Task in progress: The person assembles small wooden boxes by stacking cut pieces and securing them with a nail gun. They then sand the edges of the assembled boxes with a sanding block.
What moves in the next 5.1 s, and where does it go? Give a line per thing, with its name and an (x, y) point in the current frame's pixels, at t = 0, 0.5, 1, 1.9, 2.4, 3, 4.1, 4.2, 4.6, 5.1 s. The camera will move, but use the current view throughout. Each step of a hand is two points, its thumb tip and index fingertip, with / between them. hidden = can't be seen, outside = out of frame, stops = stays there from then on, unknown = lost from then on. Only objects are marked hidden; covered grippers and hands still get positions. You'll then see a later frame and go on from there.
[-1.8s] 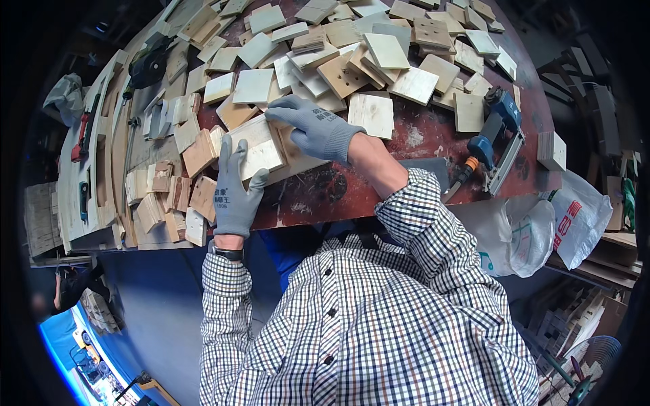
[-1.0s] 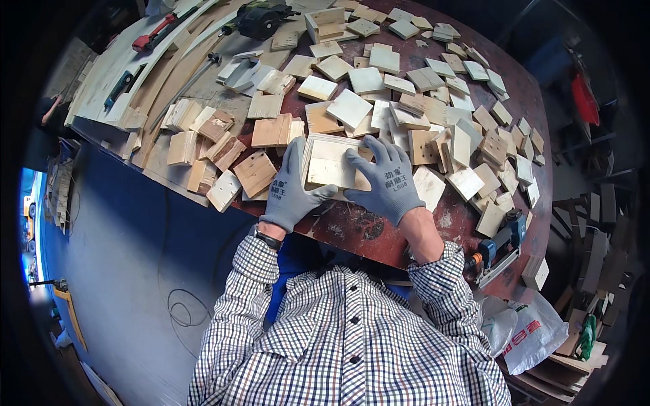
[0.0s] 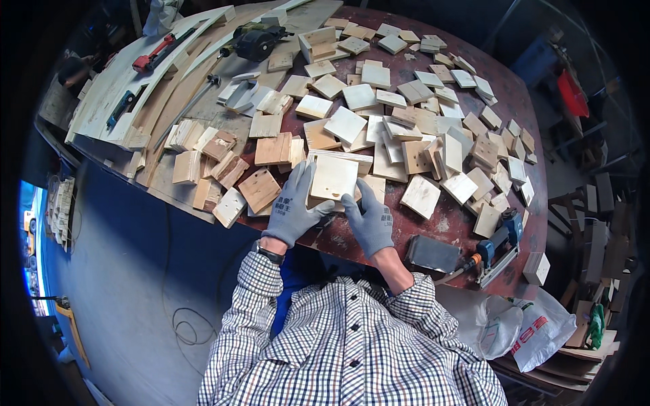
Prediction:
pale square wood piece with a knot: (334, 179) (329, 178) (331, 178) (331, 178) (331, 184) (328, 191) (338, 166) (356, 149) (370, 174) (353, 186)
left hand: (333, 205)/(309, 163) (330, 201)/(316, 167) (318, 205)/(316, 165) (334, 205)/(313, 164) (334, 211)/(304, 170) (330, 223)/(315, 193) (316, 199)/(293, 162) (310, 199)/(287, 162) (318, 207)/(298, 169) (328, 213)/(302, 168)
right hand: (344, 198)/(361, 181) (360, 190)/(389, 149) (344, 209)/(343, 157) (348, 206)/(351, 154) (349, 217)/(353, 153) (348, 224)/(357, 155) (356, 185)/(352, 161) (369, 167)/(374, 146) (398, 170)/(389, 176) (378, 172)/(370, 184)

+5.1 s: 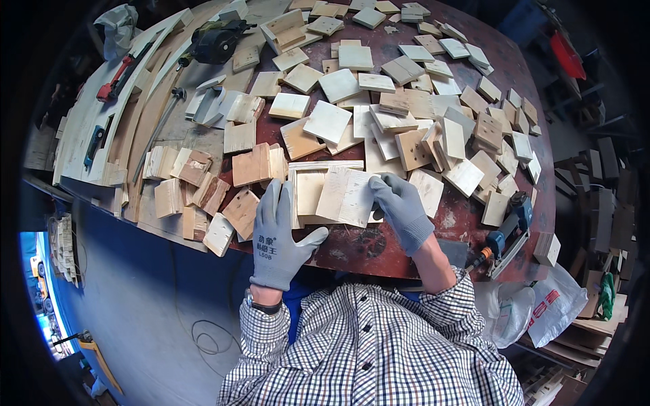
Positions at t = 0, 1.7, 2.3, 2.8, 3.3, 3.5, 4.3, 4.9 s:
pale square wood piece with a knot: (346, 196) (321, 192) (321, 192) (323, 200) (316, 193) (317, 188) (383, 141) (381, 204)
left hand: (323, 230)/(285, 186) (313, 225)/(300, 193) (332, 240)/(303, 191) (331, 246)/(306, 194) (324, 240)/(302, 197) (327, 227)/(303, 181) (306, 207)/(309, 151) (304, 203)/(301, 158)
right hand: (372, 178)/(365, 188) (345, 195)/(350, 194) (342, 198)/(353, 191) (341, 213)/(352, 191) (339, 208)/(348, 160) (334, 198)/(341, 154) (370, 154)/(372, 137) (359, 199)/(350, 189)

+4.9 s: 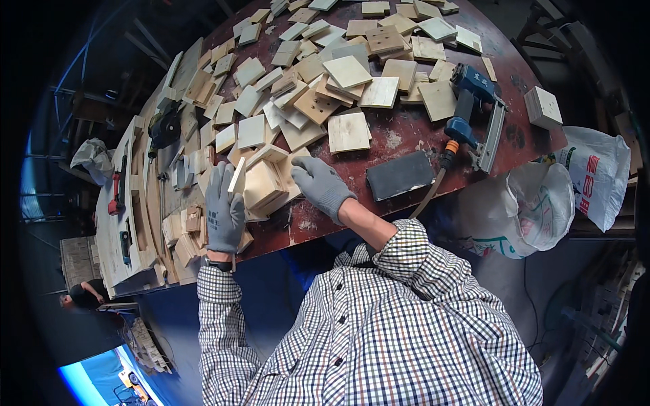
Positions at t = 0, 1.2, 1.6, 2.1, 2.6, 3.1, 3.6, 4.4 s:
pale square wood piece with a knot: (299, 164) (325, 204) (311, 216) stops
plain pale square wood piece: (261, 185) (261, 185) (261, 185) (268, 180) (330, 216) (329, 211) (332, 209) (338, 207)
left hand: (246, 198)/(230, 169) (260, 209)/(250, 170) (261, 206)/(249, 170) (275, 206)/(224, 190) (285, 199)/(236, 202) (289, 197)/(248, 192) (288, 197)/(253, 193) (290, 198)/(255, 194)
right hand: (292, 172)/(290, 169) (323, 204)/(340, 202) (284, 200)/(297, 198) (280, 184)/(293, 174) (343, 209)/(344, 191) (341, 201)/(345, 194) (344, 203)/(346, 193) (348, 204)/(359, 179)

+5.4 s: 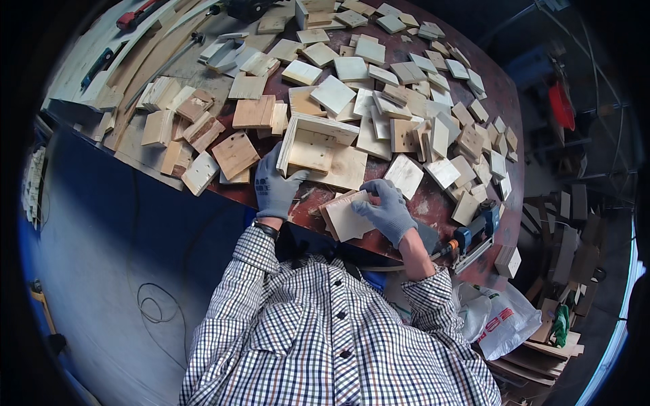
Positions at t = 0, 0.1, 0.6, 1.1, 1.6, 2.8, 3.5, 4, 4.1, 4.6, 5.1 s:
plain pale square wood piece: (351, 216) (360, 212) (392, 190) (380, 190) (412, 170) (406, 175) stops
reddish-brown square wood piece: (331, 217) (331, 217) (331, 217) (331, 217) (386, 198) (356, 217) stops
blue pneumatic nail gun: (476, 231) (476, 231) (476, 231) (476, 231) (476, 231) (476, 231) (476, 231) (476, 231) (476, 231) (477, 227) (532, 206)
left hand: (306, 174)/(282, 143) (305, 174)/(282, 143) (305, 173)/(283, 142) (303, 174)/(281, 144) (305, 174)/(283, 143) (306, 175)/(280, 147) (306, 179)/(281, 151) (295, 168)/(267, 154) (298, 167)/(268, 152) (309, 168)/(287, 146) (310, 169)/(287, 146)
right hand: (352, 207)/(364, 188) (370, 195)/(371, 188) (400, 172)/(400, 166) (366, 204)/(373, 160) (393, 206)/(372, 175) (317, 178)/(322, 146) (321, 185)/(320, 155) (410, 171)/(431, 156) (479, 208)/(483, 208) (462, 217)/(476, 231) (535, 212)/(532, 196)

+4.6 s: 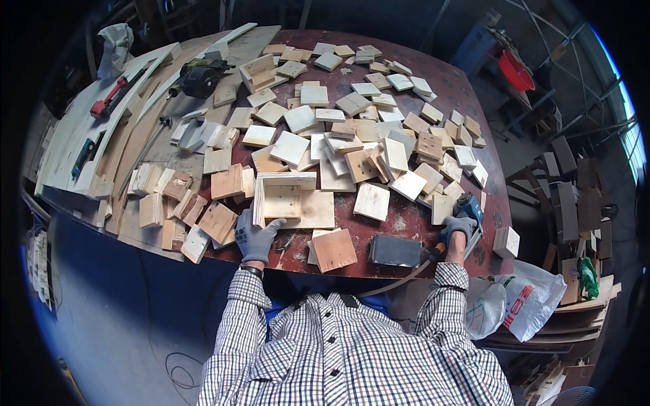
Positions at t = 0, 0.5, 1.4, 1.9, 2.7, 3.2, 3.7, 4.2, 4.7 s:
blue pneumatic nail gun: (464, 221) (491, 184) (319, 186) (320, 186) (304, 189) (305, 199) (309, 189) (459, 243) (452, 248)
left hand: (285, 220)/(261, 206) (285, 221)/(260, 207) (287, 223)/(261, 199) (287, 223)/(261, 201) (290, 222)/(262, 199) (289, 222)/(262, 199) (287, 219)/(259, 197) (318, 277)/(294, 240) (327, 259)/(314, 222)
right hand: (446, 217)/(465, 225) (494, 188)/(488, 174) (311, 195)/(318, 195) (310, 204)/(311, 196) (295, 202)/(301, 200) (297, 214)/(301, 209) (301, 202)/(306, 202) (449, 244)/(447, 236) (437, 253)/(440, 243)

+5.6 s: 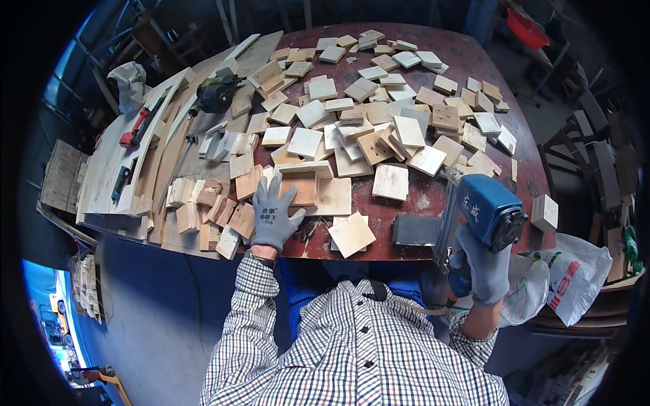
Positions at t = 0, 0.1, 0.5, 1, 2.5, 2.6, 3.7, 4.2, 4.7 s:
blue pneumatic nail gun: (479, 221) (478, 220) (471, 218) (472, 217) (472, 220) (472, 220) (469, 220) (460, 219) (446, 214)
left hand: (299, 213)/(291, 189) (298, 213)/(293, 188) (295, 209)/(292, 189) (284, 201)/(280, 197) (292, 219)/(285, 206) (294, 218)/(287, 207) (300, 220)/(285, 195) (306, 216)/(289, 210) (308, 217)/(267, 199)
right hand: (460, 231)/(465, 218) (460, 231)/(463, 219) (452, 230)/(455, 220) (455, 228)/(457, 218) (456, 230)/(459, 219) (456, 231)/(459, 219) (457, 229)/(459, 224) (445, 229)/(446, 224) (431, 225)/(433, 219)

